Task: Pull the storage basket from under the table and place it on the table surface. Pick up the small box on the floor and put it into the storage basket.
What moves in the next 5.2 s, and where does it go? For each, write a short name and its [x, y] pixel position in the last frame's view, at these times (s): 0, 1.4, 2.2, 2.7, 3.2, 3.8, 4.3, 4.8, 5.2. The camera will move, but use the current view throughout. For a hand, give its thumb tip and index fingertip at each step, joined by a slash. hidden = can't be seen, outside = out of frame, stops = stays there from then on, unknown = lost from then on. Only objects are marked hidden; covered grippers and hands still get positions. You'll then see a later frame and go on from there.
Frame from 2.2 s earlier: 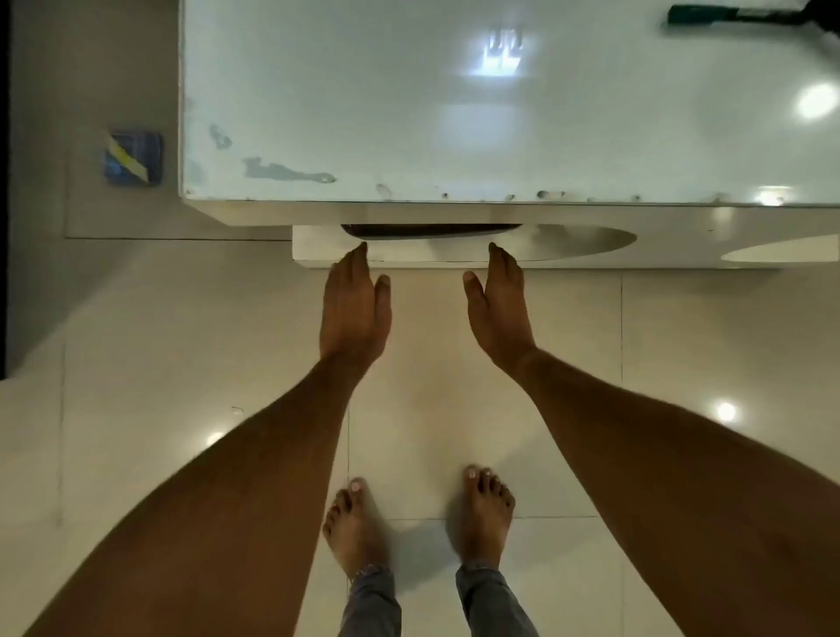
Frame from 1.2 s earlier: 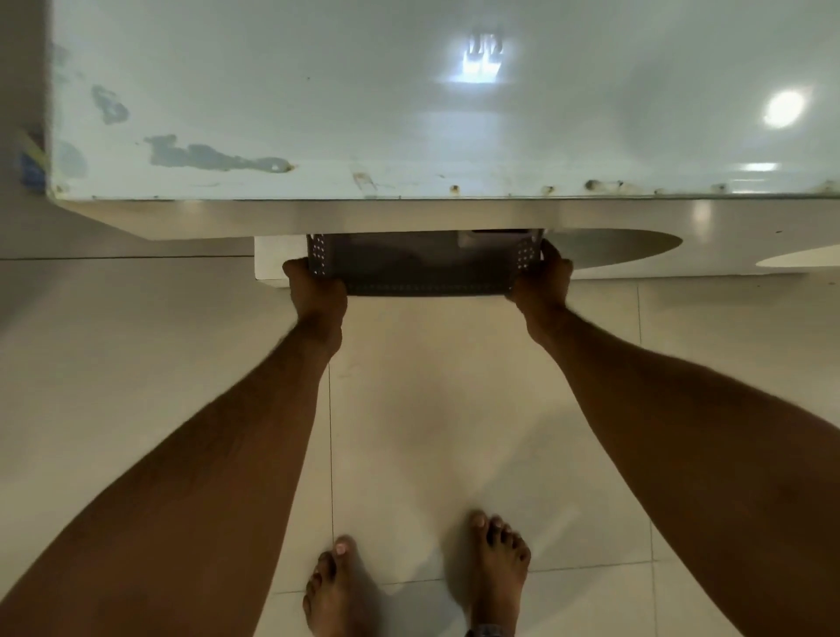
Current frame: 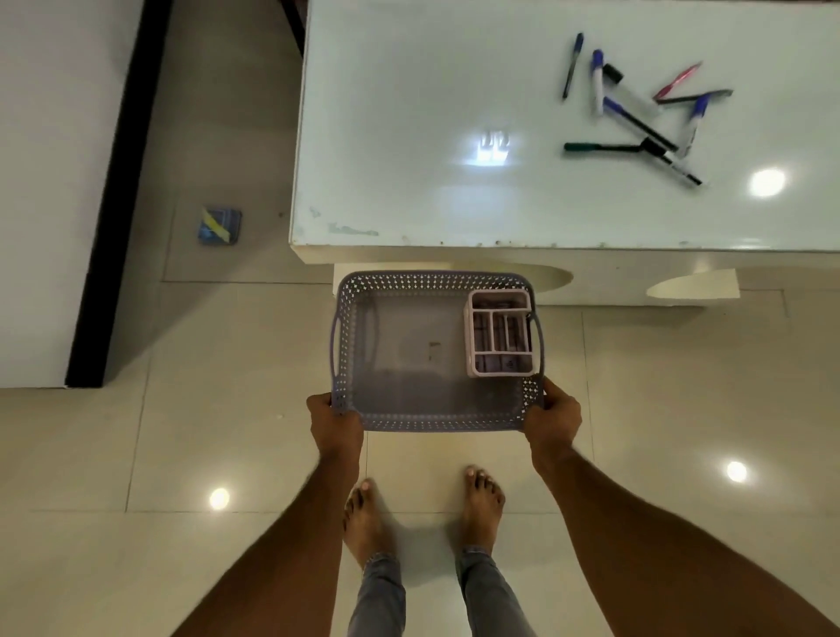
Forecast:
grey perforated storage basket: [437, 351] [435, 145] stops
small box with grey-blue lid: [219, 226] [219, 226] [219, 226] [219, 226] [219, 226] [214, 218] [185, 174] [138, 97] [193, 59]
left hand: [350, 411]/[340, 402] [346, 212]/[337, 188] [236, 228]/[211, 221] [131, 229]/[106, 199] [183, 224]/[160, 196] [215, 230]/[195, 222] [163, 164]/[165, 174] [111, 96]/[102, 81] [168, 68]/[159, 46]
right hand: [521, 396]/[521, 381] [528, 174]/[542, 168] [360, 290]/[374, 296] [170, 240]/[195, 215] [201, 217]/[207, 189] [220, 224]/[223, 203] [196, 177]/[195, 154] [170, 110]/[145, 84] [237, 80]/[212, 45]

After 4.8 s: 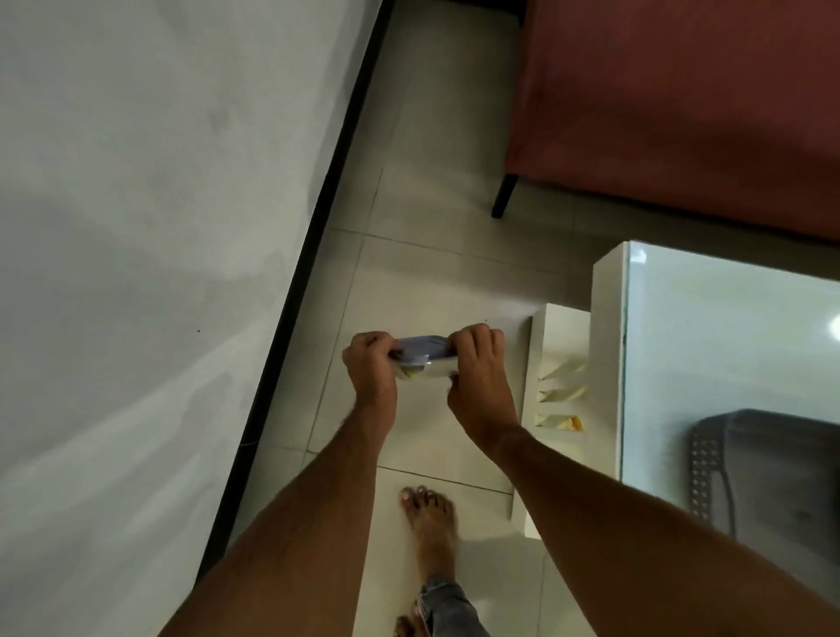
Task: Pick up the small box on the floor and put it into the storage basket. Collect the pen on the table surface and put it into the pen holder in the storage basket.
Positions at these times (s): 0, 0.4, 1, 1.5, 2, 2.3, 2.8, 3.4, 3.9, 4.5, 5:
small box with grey-blue lid: [423, 353] [566, 392] [826, 483] [761, 483] [751, 461] stops
left hand: [391, 349]/[392, 338] [539, 405]/[532, 374] [826, 497]/[793, 461] [768, 511]/[736, 468] [752, 561]/[729, 485] [747, 537]/[730, 460] [748, 552]/[728, 473] outside outside outside outside
right hand: [461, 379]/[444, 351] [623, 432]/[624, 406] outside [795, 483]/[790, 445] [798, 465]/[798, 438] [794, 460]/[796, 434] [798, 459]/[796, 434] outside outside outside outside

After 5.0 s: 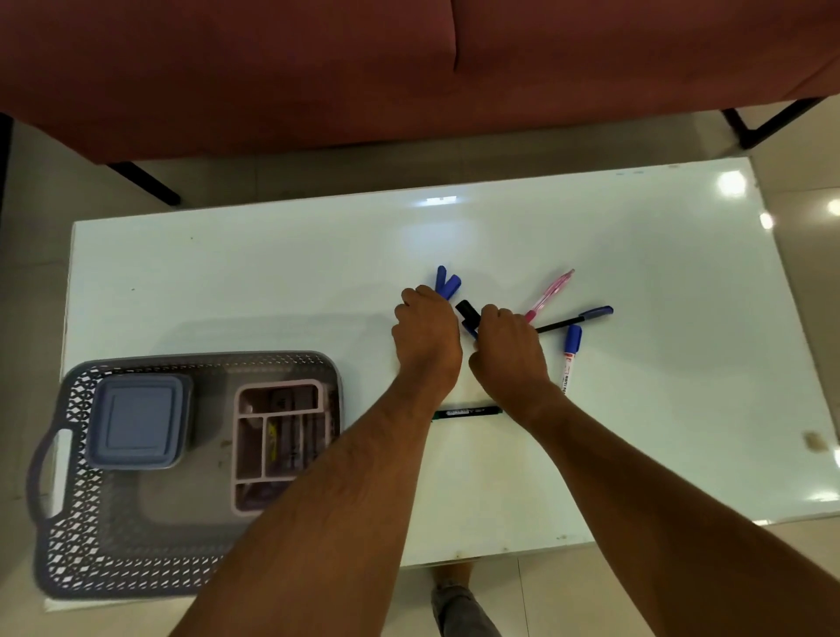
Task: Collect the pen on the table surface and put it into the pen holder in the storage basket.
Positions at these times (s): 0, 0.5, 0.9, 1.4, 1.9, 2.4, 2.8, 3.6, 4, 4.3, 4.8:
blue marker and blue pen bunch: [442, 289] [414, 257] [216, 297] [218, 346] [227, 367] [233, 375] [234, 379] [242, 387] stops
black marker and blue pen bunch: [472, 322] [486, 282] [356, 306] [288, 348] [300, 360] [294, 368] [290, 371] [295, 380] stops
green-capped pen: [465, 412] [465, 412] [465, 412] [465, 412] [465, 412] [465, 412] [465, 412] [452, 413] [438, 425] [513, 312] [536, 317]
white marker with black cap: [539, 424] [539, 424] [539, 424] [539, 424] [539, 424] [539, 424] [539, 424] [529, 419] [540, 394] [598, 361] [596, 351]
left hand: [438, 312]/[420, 295] [421, 283]/[421, 267] [244, 325]/[237, 294] [237, 377]/[227, 348] [252, 390]/[237, 346] [250, 386]/[246, 364] [257, 387]/[233, 350] [409, 396]/[420, 433] [419, 381]/[431, 403] [518, 311]/[508, 314] [579, 319]/[577, 313]
right hand: [488, 344]/[486, 334] [482, 290]/[481, 275] [345, 316]/[342, 287] [274, 362]/[267, 337] [290, 388]/[280, 363] [283, 382]/[279, 360] [285, 390]/[295, 346] [514, 430]/[518, 400] [530, 392]/[530, 377] [580, 349]/[594, 354] [586, 346]/[591, 360]

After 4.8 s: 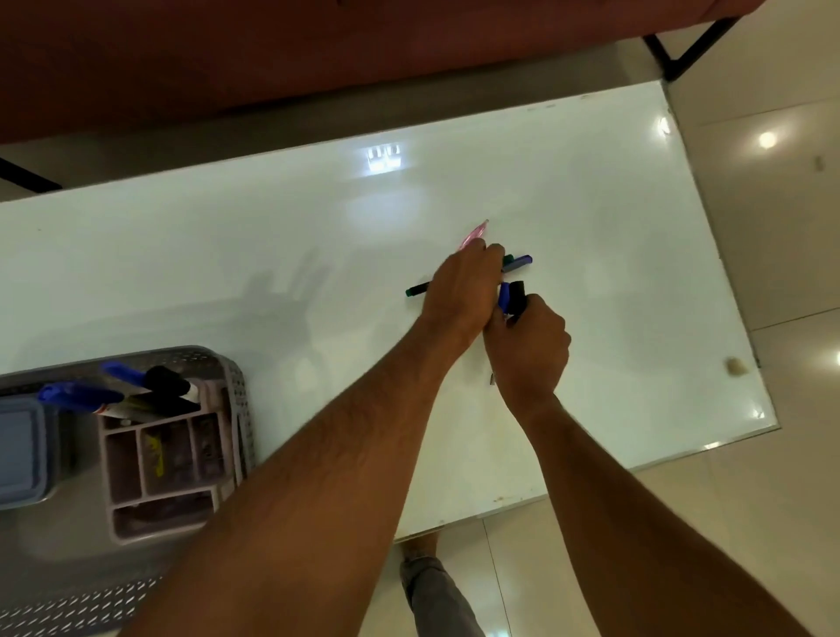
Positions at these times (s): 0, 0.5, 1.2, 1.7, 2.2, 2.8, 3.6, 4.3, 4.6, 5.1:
green-capped pen: [453, 276] [455, 288] outside outside outside [38, 467] [106, 465] stops
white marker with black cap: [514, 305] [544, 317] [290, 371] [204, 425] [200, 428] [211, 439] [192, 426] stops
white marker with blue cap: [500, 322] [523, 333] [264, 368] [180, 420] [181, 422] [196, 430] [190, 419] stops
black pen with blue cap: [492, 269] [485, 269] [18, 385] outside outside [84, 445] [75, 435] stops
pink pen: [471, 238] [471, 238] [471, 238] [471, 238] [471, 238] [471, 238] [471, 238] [465, 248] [444, 266] [195, 433]
left hand: [495, 272]/[493, 266] [490, 253]/[482, 263] [47, 389]/outside [11, 450]/outside [13, 461]/outside [99, 458]/[66, 425] [288, 331]/[288, 306] [443, 281]/[430, 267] [436, 306]/[408, 274] [218, 473]/[200, 424]
right hand: [503, 300]/[511, 314] [533, 319]/[520, 322] [266, 366]/[243, 346] [161, 432]/[152, 414] [177, 430]/[151, 388] [165, 450]/[161, 411] [422, 286]/[399, 254] [462, 249]/[482, 232] [439, 260]/[463, 220] [167, 463]/[165, 400]

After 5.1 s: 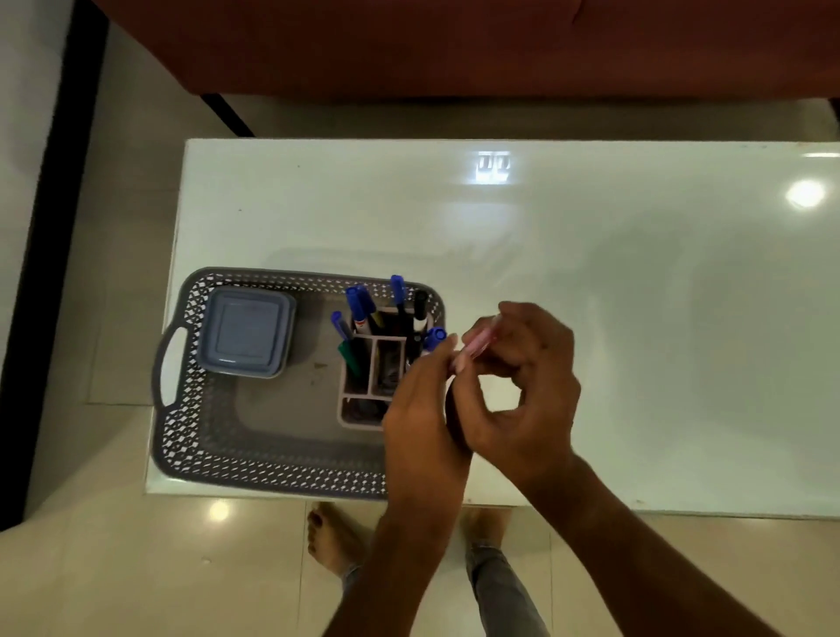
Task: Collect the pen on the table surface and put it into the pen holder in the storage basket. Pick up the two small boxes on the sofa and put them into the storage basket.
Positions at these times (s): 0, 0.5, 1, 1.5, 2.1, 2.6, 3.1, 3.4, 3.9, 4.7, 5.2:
grey perforated storage basket: [302, 384] [302, 384] [302, 384] [302, 384] [319, 377] [330, 369] stops
pink pen: [478, 343] [384, 418] [387, 402] [420, 397] stops
left hand: [472, 383]/[455, 342] [396, 441]/[365, 401] [370, 436]/[351, 400] [137, 414]/[88, 393] [170, 403]/[170, 383] [117, 378]/[89, 352] outside outside outside outside outside
right hand: [459, 359]/[490, 307] [375, 437]/[389, 404] [376, 404]/[390, 383] [452, 392]/[457, 358] [447, 362]/[436, 337] [432, 322]/[442, 287] [145, 188]/[214, 128] [70, 88]/[146, 53] outside outside outside

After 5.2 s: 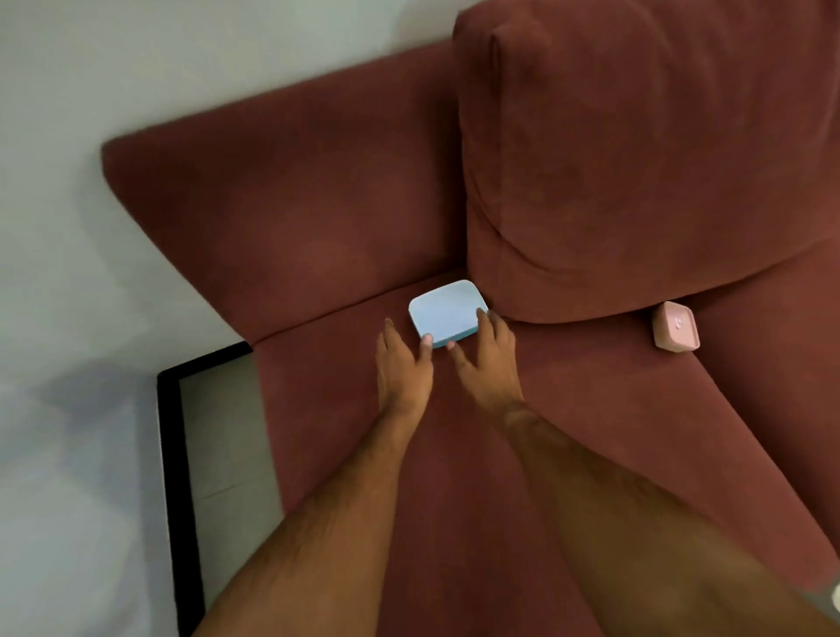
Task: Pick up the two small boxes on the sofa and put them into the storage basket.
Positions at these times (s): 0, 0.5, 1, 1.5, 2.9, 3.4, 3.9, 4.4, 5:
teal box with white lid: [448, 313] [456, 324] [530, 414] outside outside outside outside outside outside
left hand: [425, 335]/[383, 319] [441, 332]/[429, 332] [509, 400]/[492, 400] [668, 605]/[640, 589] outside outside outside outside outside
right hand: [452, 346]/[482, 314] [463, 335]/[490, 303] [541, 437]/[571, 397] outside outside outside outside outside outside

